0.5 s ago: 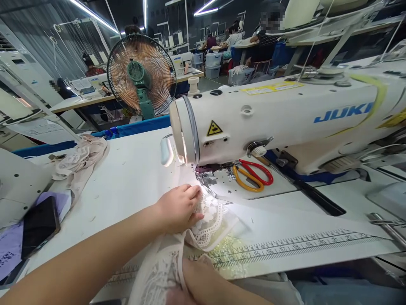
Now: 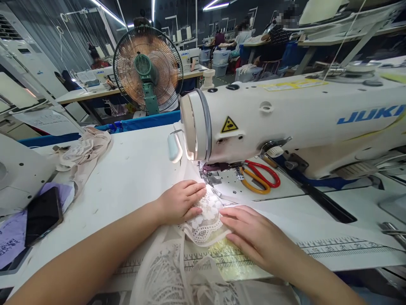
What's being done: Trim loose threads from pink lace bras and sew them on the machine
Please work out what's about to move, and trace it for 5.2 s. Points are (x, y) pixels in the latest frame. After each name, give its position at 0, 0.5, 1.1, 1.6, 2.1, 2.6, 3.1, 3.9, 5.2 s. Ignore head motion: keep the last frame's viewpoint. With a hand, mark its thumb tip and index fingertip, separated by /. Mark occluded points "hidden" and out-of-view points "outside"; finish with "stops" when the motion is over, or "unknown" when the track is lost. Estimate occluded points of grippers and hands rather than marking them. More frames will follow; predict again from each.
pink lace bra: (184, 241) (181, 234) (180, 225) (175, 221) (180, 238) (177, 232) (178, 231) (179, 218) (177, 209)
left hand: (203, 213)/(208, 192) (199, 204)/(204, 186) (199, 196)/(201, 182) (195, 193)/(196, 176) (206, 217)/(209, 205) (196, 197)/(201, 201) (203, 209)/(208, 210) (197, 194)/(204, 195) (191, 181)/(201, 179)
right hand: (230, 230)/(219, 221) (228, 232)/(217, 223) (225, 230)/(214, 219) (223, 231)/(212, 217) (229, 218)/(219, 210) (216, 197)/(211, 196) (217, 201)/(221, 212) (213, 197)/(206, 198) (219, 196)/(213, 197)

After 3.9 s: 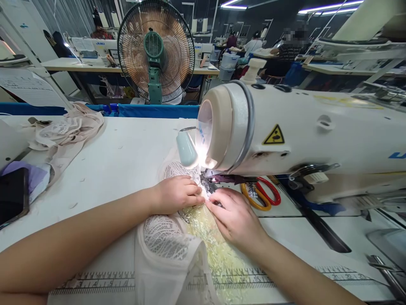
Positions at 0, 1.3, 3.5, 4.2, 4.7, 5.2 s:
scissors with red and yellow handles: (258, 191) (258, 191) hidden hidden hidden outside
pink lace bra: (173, 225) (171, 213) (144, 216) (194, 244) stops
left hand: (196, 201)/(203, 202) (189, 184)/(200, 184) (142, 228)/(142, 209) unknown
right hand: (214, 207)/(205, 206) (221, 207)/(213, 206) unknown

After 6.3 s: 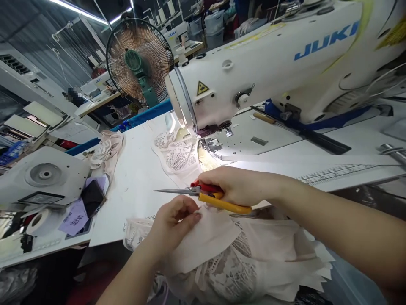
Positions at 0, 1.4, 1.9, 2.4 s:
scissors with red and yellow handles: (204, 194) hidden (229, 233) (228, 229)
pink lace bra: (193, 237) (189, 248) stops
left hand: (198, 215)/(196, 213) (189, 213)/(182, 211) stops

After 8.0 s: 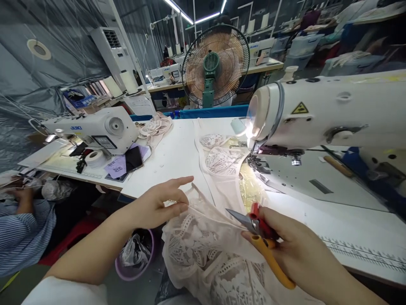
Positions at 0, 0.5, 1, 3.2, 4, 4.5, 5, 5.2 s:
scissors with red and yellow handles: (261, 235) (265, 237) hidden hidden hidden (307, 212) stops
pink lace bra: (206, 233) (203, 235) (200, 238) (218, 248) (236, 222) (228, 222) (226, 229) (225, 232)
left hand: (186, 204)/(187, 212) (198, 192)/(194, 193) (193, 195)/(193, 181) (224, 192)/(217, 195) (212, 176)/(208, 178) (209, 183)/(205, 183) (196, 190)/(195, 192) (197, 194)/(198, 194)
right hand: (247, 232)/(268, 240) (249, 234)/(257, 241) unknown

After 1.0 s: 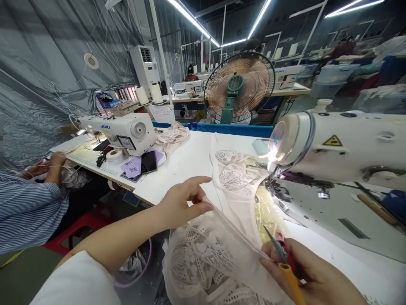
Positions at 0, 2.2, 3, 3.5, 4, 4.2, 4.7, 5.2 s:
pink lace bra: (213, 252) (231, 267) (251, 243) (243, 241) (241, 249) (239, 252) (241, 245) (240, 243)
left hand: (209, 206)/(210, 192) (242, 209)/(234, 211) (229, 190)/(224, 192) (226, 197)/(222, 197) (213, 201)/(211, 203) (213, 206)/(214, 206) (218, 202)/(215, 202) (220, 202)/(217, 203)

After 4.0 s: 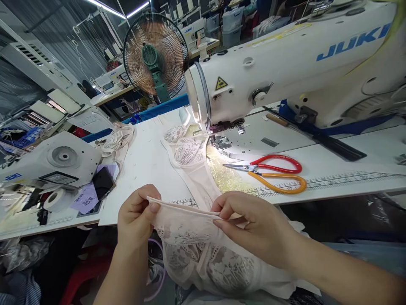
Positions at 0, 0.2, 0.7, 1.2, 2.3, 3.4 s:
pink lace bra: (193, 229) (194, 232) (192, 225) (192, 224) (188, 230) (183, 244)
left hand: (156, 201)/(157, 203) (157, 206)/(158, 206) (158, 200)/(157, 201) (159, 199)/(159, 202) (160, 194)/(159, 195) (164, 207)/(169, 205)
right hand: (220, 218)/(229, 227) (221, 219)/(221, 218) (212, 212)/(212, 210) (213, 210)/(215, 217) (212, 222)/(218, 231) (222, 232)/(233, 243)

